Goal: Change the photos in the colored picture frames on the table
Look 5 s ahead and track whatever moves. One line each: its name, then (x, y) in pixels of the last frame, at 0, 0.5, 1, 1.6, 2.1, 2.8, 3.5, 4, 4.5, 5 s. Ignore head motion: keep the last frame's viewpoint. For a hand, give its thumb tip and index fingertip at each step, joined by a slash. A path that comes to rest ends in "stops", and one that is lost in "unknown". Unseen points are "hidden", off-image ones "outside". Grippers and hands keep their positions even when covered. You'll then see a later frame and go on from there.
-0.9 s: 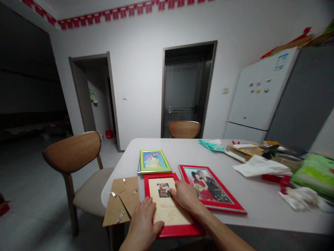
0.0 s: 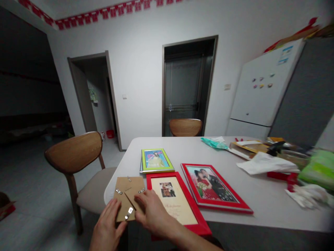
red picture frame: (175, 202) (175, 202) (169, 198) (169, 197) (169, 199) (169, 201) stops
brown backing board with clips: (129, 198) (172, 200) (169, 197) (169, 196) (169, 197) (168, 199) (168, 198) (170, 201) (169, 200) (165, 201)
left hand: (121, 219)/(122, 203) (168, 227)/(165, 207) (168, 235)/(163, 212) (165, 232)/(163, 221) (164, 236)/(163, 219) (163, 240)/(165, 224) (163, 239)/(162, 224) (159, 240)/(163, 224) (165, 242)/(164, 217) (165, 244)/(164, 214)
right hand: (138, 212)/(135, 203) (188, 212)/(180, 203) (179, 209)/(174, 201) (174, 224)/(170, 222) (181, 195)/(177, 193) (181, 195)/(174, 189) (178, 194)/(175, 194) (180, 194)/(175, 191) (156, 193)/(156, 195) (155, 192)/(154, 194)

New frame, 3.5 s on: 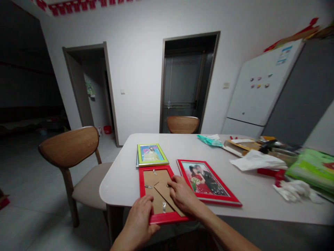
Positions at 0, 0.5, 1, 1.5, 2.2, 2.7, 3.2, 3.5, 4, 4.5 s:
red picture frame: (162, 192) (164, 195) (163, 194) (162, 194) (162, 196) (163, 196) (166, 194) (170, 183) (197, 172) (204, 175)
purple family photo: hidden hidden hidden hidden hidden hidden hidden hidden (197, 171) (203, 174)
brown backing board with clips: (161, 190) (163, 192) (162, 192) (161, 192) (162, 193) (162, 194) (164, 192) (168, 182) hidden hidden
left hand: (156, 229)/(155, 215) (152, 229)/(156, 215) (157, 232)/(157, 209) (158, 233)/(157, 206) (157, 236)/(156, 201) (158, 237)/(155, 202) (156, 230)/(158, 205) (163, 212)/(161, 202) (186, 187)/(174, 168) (193, 190)/(186, 176)
right hand: (172, 187)/(168, 187) (174, 187)/(169, 184) (151, 186)/(150, 188) (149, 185)/(148, 187) (151, 184)/(149, 186) (155, 171)/(157, 174) (174, 166)/(171, 165) (176, 178)/(169, 180) (206, 169)/(203, 161) (213, 169)/(209, 166)

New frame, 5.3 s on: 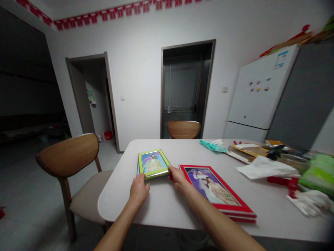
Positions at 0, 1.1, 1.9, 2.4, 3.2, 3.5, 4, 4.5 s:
lime green picture frame: (154, 164) (163, 207) (162, 208) (160, 208) (162, 208) stops
left hand: (148, 185)/(146, 175) (144, 214)/(136, 194) (144, 219)/(139, 197) stops
right hand: (167, 165)/(166, 166) (152, 248)/(141, 233) (173, 197)/(171, 201) (156, 200)/(155, 204) (147, 201)/(148, 201) (156, 184)/(156, 188) (155, 187)/(153, 184) (166, 229)/(161, 226)

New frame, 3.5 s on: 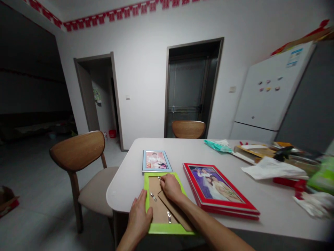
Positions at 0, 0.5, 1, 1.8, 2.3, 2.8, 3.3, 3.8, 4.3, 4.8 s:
lime green picture frame: (167, 201) (167, 201) (168, 201) (172, 206) (171, 201) (169, 201) (172, 202) (172, 196) (174, 202) (172, 201)
blue photo of woman in gown: hidden hidden hidden hidden (168, 199) (168, 199) (171, 199) (167, 187) (144, 197) (149, 198)
brown backing board with clips: (166, 199) (165, 199) (167, 199) (166, 195) (127, 192) (130, 196) (128, 195) (124, 196) stops
right hand: (161, 180)/(161, 183) (160, 182)/(157, 179) (171, 219)/(166, 217) (173, 200)/(167, 188) (180, 191)/(178, 182) (185, 189)/(181, 176) (186, 191)/(183, 176) (180, 182)/(181, 165) (186, 195)/(183, 191) (185, 196)/(182, 193)

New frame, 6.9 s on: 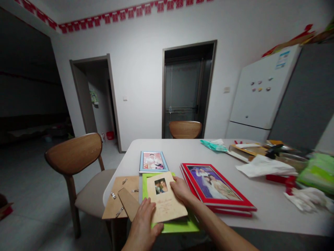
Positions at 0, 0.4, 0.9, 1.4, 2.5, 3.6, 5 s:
brown backing board with clips: (123, 197) (123, 197) (125, 197) (134, 193) (161, 196) (161, 196) (162, 199)
left hand: (158, 225)/(156, 205) (162, 225)/(161, 214) (117, 220)/(116, 202) (129, 211)/(129, 197) (158, 233)/(158, 220) (157, 234)/(156, 208) (158, 240)/(155, 211)
right hand: (172, 183)/(166, 179) (173, 183)/(173, 181) (138, 207)/(138, 196) (149, 206)/(141, 197) (167, 221)/(165, 223) (174, 193)/(174, 197) (155, 181)/(156, 182)

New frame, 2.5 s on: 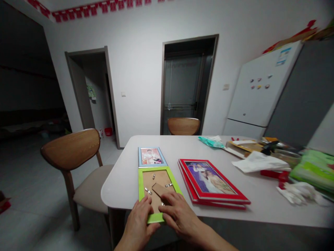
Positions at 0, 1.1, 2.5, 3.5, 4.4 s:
lime green picture frame: (159, 192) (160, 193) (159, 196) (160, 181) (210, 176)
brown backing board with clips: (158, 190) (157, 192) (154, 193) (172, 181) hidden
left hand: (155, 226)/(155, 213) (154, 226)/(153, 202) (155, 232)/(152, 205) (164, 209)/(165, 202) (202, 199)/(196, 181)
right hand: (164, 214)/(161, 217) (171, 187)/(171, 191) (153, 176)/(154, 177) (179, 178)/(176, 177) (225, 174)/(219, 168)

